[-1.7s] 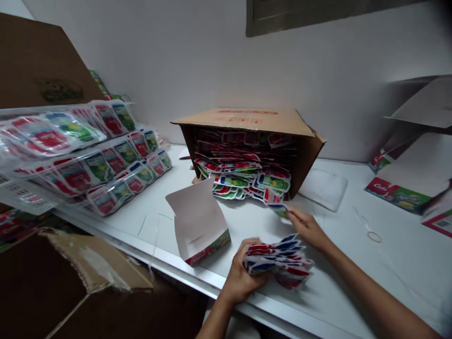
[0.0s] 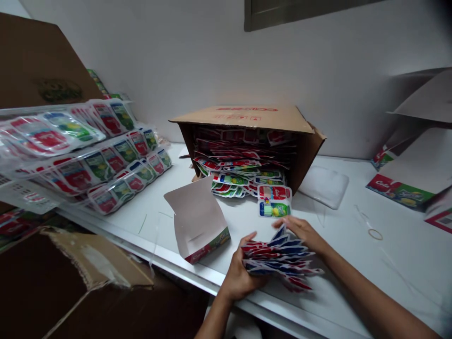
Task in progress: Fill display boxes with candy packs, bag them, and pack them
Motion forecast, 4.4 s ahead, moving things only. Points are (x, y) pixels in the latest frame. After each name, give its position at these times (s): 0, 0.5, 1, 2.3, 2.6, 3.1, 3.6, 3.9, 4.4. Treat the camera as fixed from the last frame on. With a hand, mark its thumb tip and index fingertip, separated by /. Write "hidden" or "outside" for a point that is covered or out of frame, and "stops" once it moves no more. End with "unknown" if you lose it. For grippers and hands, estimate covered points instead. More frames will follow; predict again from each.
stack of candy packs: (278, 257) (279, 261) (281, 263) (285, 265) (285, 260) (285, 253) (278, 246) (279, 257) (277, 254)
red and green candy pack: (274, 201) (282, 214) (273, 229) hidden hidden hidden hidden hidden hidden
red and green candy pack: hidden hidden hidden hidden hidden hidden (264, 193) (264, 193) (274, 203)
left hand: (270, 278)/(254, 233) (268, 279)/(262, 251) (267, 278)/(259, 250) (269, 276)/(261, 246) (271, 270)/(261, 241) (278, 275)/(266, 234) (274, 274)/(261, 233) (275, 279)/(268, 242) (271, 277)/(265, 243)
right hand: (283, 219)/(273, 222) (285, 219)/(275, 210) (293, 217)/(284, 225) (295, 218)/(272, 234) (337, 335)/(308, 239) (294, 276)/(288, 240) (294, 279)/(279, 244) (289, 202)/(279, 195) (284, 204)/(276, 203)

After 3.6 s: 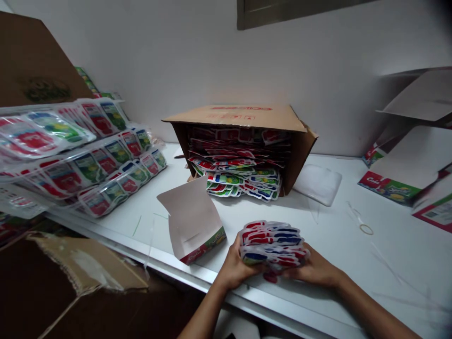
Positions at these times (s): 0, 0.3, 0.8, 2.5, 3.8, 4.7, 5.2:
stack of candy packs: (273, 245) (274, 255) (271, 253) (274, 250) (273, 239) (269, 230) (191, 215)
red and green candy pack: (259, 192) (259, 192) (269, 202) hidden hidden hidden hidden
left hand: (268, 273)/(257, 232) (269, 277)/(263, 241) (266, 276)/(260, 242) (265, 273)/(257, 237) unknown
right hand: (288, 276)/(274, 243) (284, 200)/(274, 194) (278, 203)/(271, 202) (317, 232)/(275, 222) (280, 261)/(279, 221) (278, 229)/(277, 213) (192, 206)/(199, 198)

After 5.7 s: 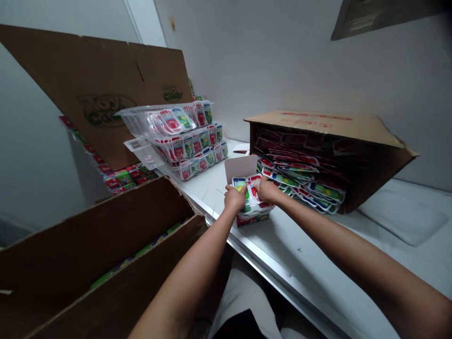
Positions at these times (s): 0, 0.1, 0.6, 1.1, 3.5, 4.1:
stack of candy packs: (250, 195) (249, 196) (247, 199) (258, 214) (290, 216) (315, 247)
Cola and Sprite display box: (251, 209) (251, 210) (249, 207) (256, 221) (301, 247) (318, 267)
left hand: (245, 185)/(231, 187) (245, 185)/(230, 186) (239, 186)/(229, 179) (244, 208)/(238, 202) (265, 238)/(265, 226) (291, 241)/(289, 227)
right hand: (252, 188)/(256, 184) (251, 189)/(255, 185) (249, 192)/(253, 186) (256, 202)/(255, 198) (306, 266)/(291, 234) (364, 265)/(345, 250)

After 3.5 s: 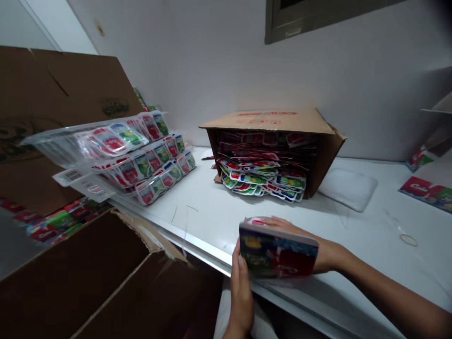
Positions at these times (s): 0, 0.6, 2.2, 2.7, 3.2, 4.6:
stack of candy packs: (260, 222) (289, 246) (288, 250) (287, 248) hidden hidden
Cola and Sprite display box: (277, 250) (297, 260) (295, 263) (295, 261) (292, 259) (292, 262)
left hand: (238, 256)/(239, 238) (264, 250)/(260, 235) (266, 240)/(254, 233) (267, 247)/(271, 247) (278, 265)/(265, 238) (273, 229)/(268, 227)
right hand: (281, 275)/(263, 241) (330, 252)/(314, 240) (321, 274)/(305, 249) (333, 285)/(308, 255) (316, 266)/(322, 236) (279, 231)/(272, 228)

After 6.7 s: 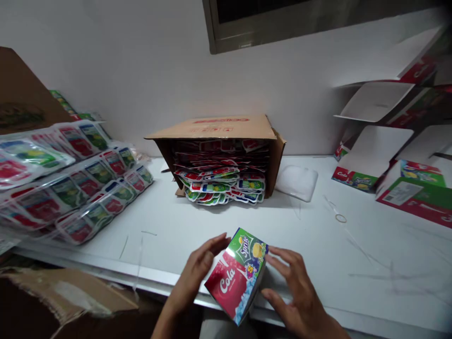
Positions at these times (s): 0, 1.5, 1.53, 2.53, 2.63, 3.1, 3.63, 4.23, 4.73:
Cola and Sprite display box: (237, 275) (267, 250) (267, 251) (268, 260) stops
clear plastic bag: hidden hidden hidden (280, 192) (280, 188) (264, 203) (266, 200) (252, 212) (250, 209)
left hand: (214, 248)/(227, 236) (269, 226)/(272, 230) (268, 226)/(271, 229) (243, 215)/(239, 209) (238, 209)/(232, 211) (211, 190)/(224, 195) (236, 218)/(227, 225) (238, 200)/(230, 213) (248, 201)/(226, 181)

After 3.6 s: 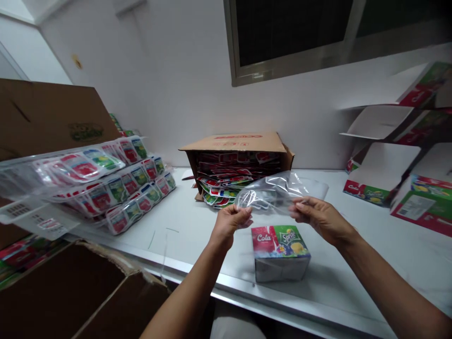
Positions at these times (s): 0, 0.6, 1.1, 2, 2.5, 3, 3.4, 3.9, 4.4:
clear plastic bag: (278, 196) (267, 206) (265, 205) (266, 195) (280, 235) (273, 248) (272, 243) (275, 243) (276, 244)
left hand: (254, 206)/(247, 215) (256, 193)/(249, 206) (263, 197)/(245, 181) (254, 198)/(246, 187) (260, 249)/(257, 229) (273, 273)/(253, 229) (269, 264)/(256, 228) (267, 269)/(257, 230) (270, 269)/(251, 222)
right hand: (298, 204)/(296, 202) (283, 212)/(284, 206) (286, 198)/(285, 200) (290, 205)/(289, 208) (315, 251)/(308, 245) (319, 265)/(311, 259) (312, 265)/(313, 215) (302, 271)/(297, 228) (298, 271)/(292, 237)

